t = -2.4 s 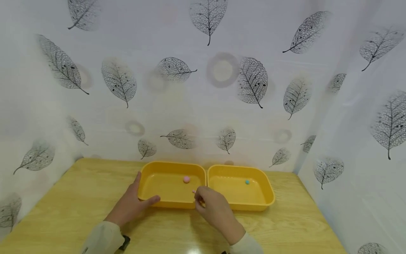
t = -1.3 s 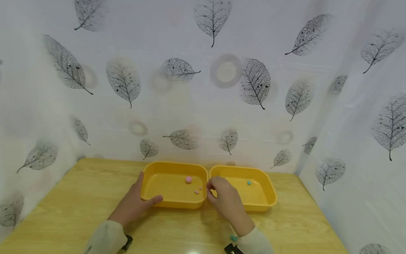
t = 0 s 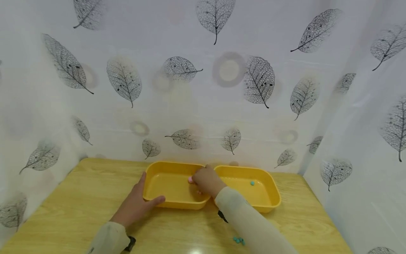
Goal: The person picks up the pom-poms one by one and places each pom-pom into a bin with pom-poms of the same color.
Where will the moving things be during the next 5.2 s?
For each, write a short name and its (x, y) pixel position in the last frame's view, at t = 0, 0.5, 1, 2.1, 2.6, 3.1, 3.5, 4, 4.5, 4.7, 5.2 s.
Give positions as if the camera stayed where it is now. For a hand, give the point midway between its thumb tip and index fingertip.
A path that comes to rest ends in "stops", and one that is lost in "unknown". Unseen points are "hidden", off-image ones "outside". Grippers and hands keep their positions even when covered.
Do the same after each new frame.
larger yellow plastic bin: (177, 186) (177, 186) (177, 186) (177, 186) (173, 184) (169, 183) (160, 180) (154, 180) stops
smaller yellow plastic bin: (247, 188) (247, 188) (247, 188) (247, 188) (247, 188) (247, 188) (248, 189) (248, 189) (244, 189) (240, 191) (234, 195)
small pink pom-pom: hidden hidden hidden (202, 191) (198, 190) (195, 189) (186, 186) stops
right hand: (194, 187) (196, 189) (197, 187) (234, 204) (232, 206) (232, 207) (234, 207) (233, 207) (229, 207) (224, 211) (219, 213)

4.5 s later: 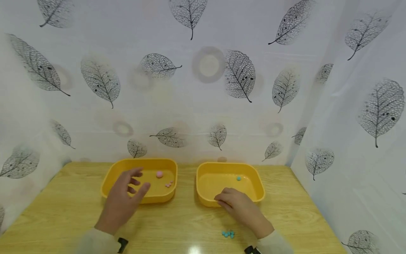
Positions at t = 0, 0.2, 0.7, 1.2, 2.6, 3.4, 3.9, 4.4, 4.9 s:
smaller yellow plastic bin: (230, 184) (225, 186) (219, 190) stops
small blue pom-pom: (228, 233) (228, 233) hidden hidden hidden hidden (226, 193) stops
left hand: (145, 176) (178, 192) (192, 190) (191, 189) unknown
right hand: (216, 203) (210, 207) (205, 210) (224, 233) (218, 230) (217, 221) (224, 194) stops

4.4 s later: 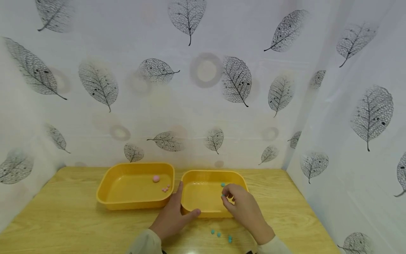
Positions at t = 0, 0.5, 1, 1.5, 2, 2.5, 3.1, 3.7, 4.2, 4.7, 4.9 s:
small blue pom-pom: (223, 196) (224, 196) (224, 196) (221, 190) hidden hidden (215, 192) stops
right hand: (223, 198) (224, 198) (223, 198) (220, 192) (215, 180) (217, 187) (217, 186) (222, 206) (213, 228) (213, 234) (212, 234)

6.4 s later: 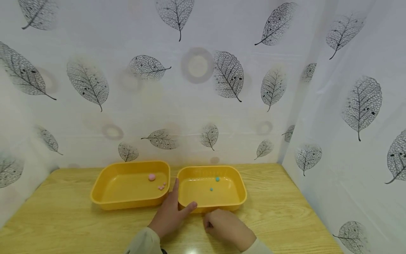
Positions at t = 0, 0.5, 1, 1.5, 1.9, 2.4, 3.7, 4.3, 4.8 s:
right hand: (209, 231) (209, 230) (209, 231) (204, 228) (214, 196) (219, 189) (224, 169) (219, 183) (218, 187)

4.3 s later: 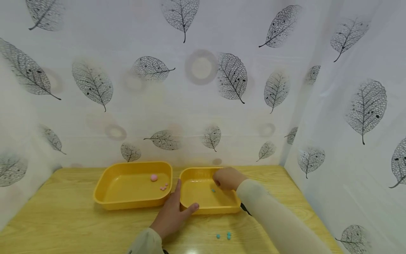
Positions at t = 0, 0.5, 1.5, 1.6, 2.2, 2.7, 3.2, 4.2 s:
right hand: (221, 184) (220, 188) (220, 188) (220, 191) (221, 212) (217, 234) (220, 236) (223, 235)

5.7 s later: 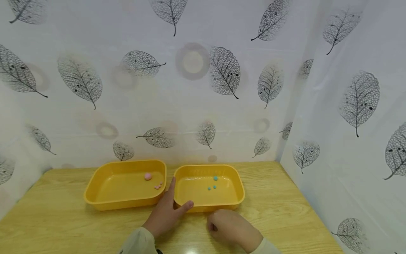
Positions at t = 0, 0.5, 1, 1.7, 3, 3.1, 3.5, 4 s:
small blue pom-pom: hidden hidden hidden (217, 200) (227, 189) stops
right hand: (214, 233) (210, 231) (210, 229) (215, 204) (227, 190) stops

